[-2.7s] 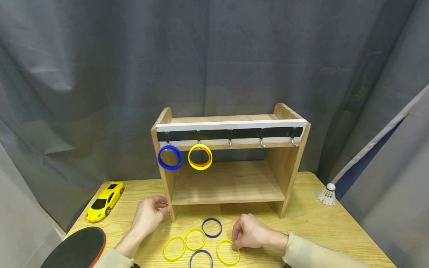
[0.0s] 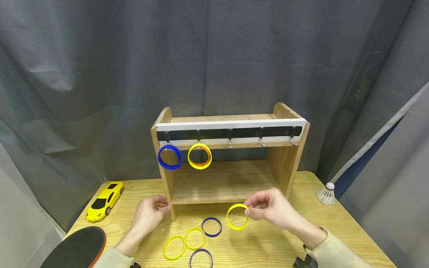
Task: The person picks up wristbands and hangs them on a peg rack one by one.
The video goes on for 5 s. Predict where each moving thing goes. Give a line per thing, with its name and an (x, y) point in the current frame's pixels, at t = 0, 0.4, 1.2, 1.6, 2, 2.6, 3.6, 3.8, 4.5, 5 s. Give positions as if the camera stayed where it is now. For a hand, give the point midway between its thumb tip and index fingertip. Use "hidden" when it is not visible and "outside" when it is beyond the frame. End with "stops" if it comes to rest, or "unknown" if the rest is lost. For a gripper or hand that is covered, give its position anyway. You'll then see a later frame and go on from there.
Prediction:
yellow wristband: (237, 217) (236, 204) (238, 172) (239, 158) (236, 153) (232, 153) stops
right hand: (251, 209) (250, 198) (254, 172) (255, 161) (252, 157) (247, 159) (242, 162) (241, 161) (237, 204) (230, 252)

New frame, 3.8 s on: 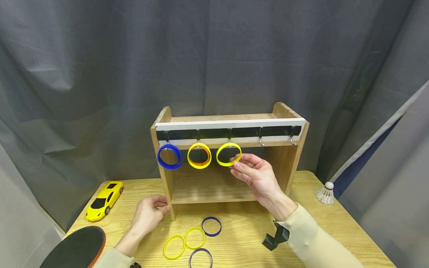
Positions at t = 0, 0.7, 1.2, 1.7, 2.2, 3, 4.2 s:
yellow wristband: hidden hidden hidden hidden hidden (225, 264) (228, 244)
right hand: (241, 161) (236, 203) (229, 251) (230, 262) (230, 262) (234, 257) (240, 232)

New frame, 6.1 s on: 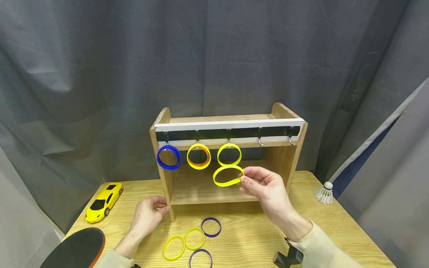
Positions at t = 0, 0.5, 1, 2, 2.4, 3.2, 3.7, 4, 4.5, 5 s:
yellow wristband: (229, 176) (230, 160) (232, 154) (229, 155) stops
right hand: (247, 176) (248, 163) (249, 157) (245, 160) (246, 161) (221, 220) (215, 248) (212, 253) stops

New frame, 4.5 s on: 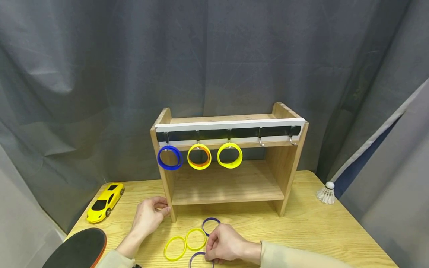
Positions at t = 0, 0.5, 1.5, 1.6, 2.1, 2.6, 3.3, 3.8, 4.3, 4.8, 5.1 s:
blue wristband: (201, 262) (203, 263) (216, 244) (218, 240) (230, 215) (244, 192) (260, 162) (263, 153) (260, 153) stops
right hand: (213, 254) (214, 254) (229, 230) (231, 225) (243, 203) (257, 182) (277, 158) (281, 153) (276, 158) (274, 157) (271, 160)

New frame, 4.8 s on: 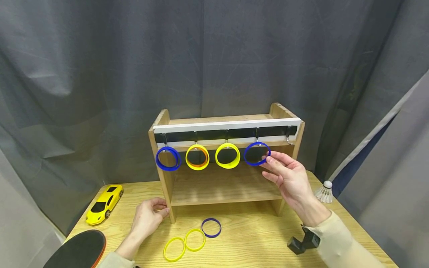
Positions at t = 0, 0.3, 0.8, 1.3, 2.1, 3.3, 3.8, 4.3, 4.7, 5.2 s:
blue wristband: (211, 228) (211, 228) (211, 228) (211, 228) (212, 230) (217, 227) (224, 219) (232, 209) (244, 189) (261, 168)
right hand: (271, 157) (268, 159) (238, 198) (227, 228) (222, 236) (227, 230) (231, 221) (241, 208) (257, 188) (275, 168)

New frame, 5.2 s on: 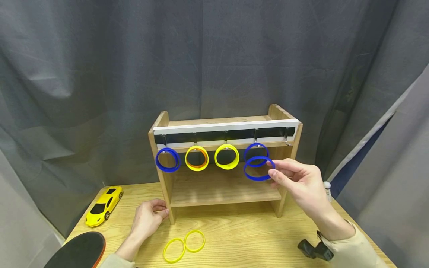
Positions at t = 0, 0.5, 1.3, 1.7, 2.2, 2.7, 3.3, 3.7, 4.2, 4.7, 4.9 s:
blue wristband: (259, 168) (262, 153) (258, 156) stops
right hand: (273, 168) (275, 155) (271, 159) (270, 161) (256, 184) (222, 226) (207, 243) (205, 246) (205, 245) (205, 238) (206, 237)

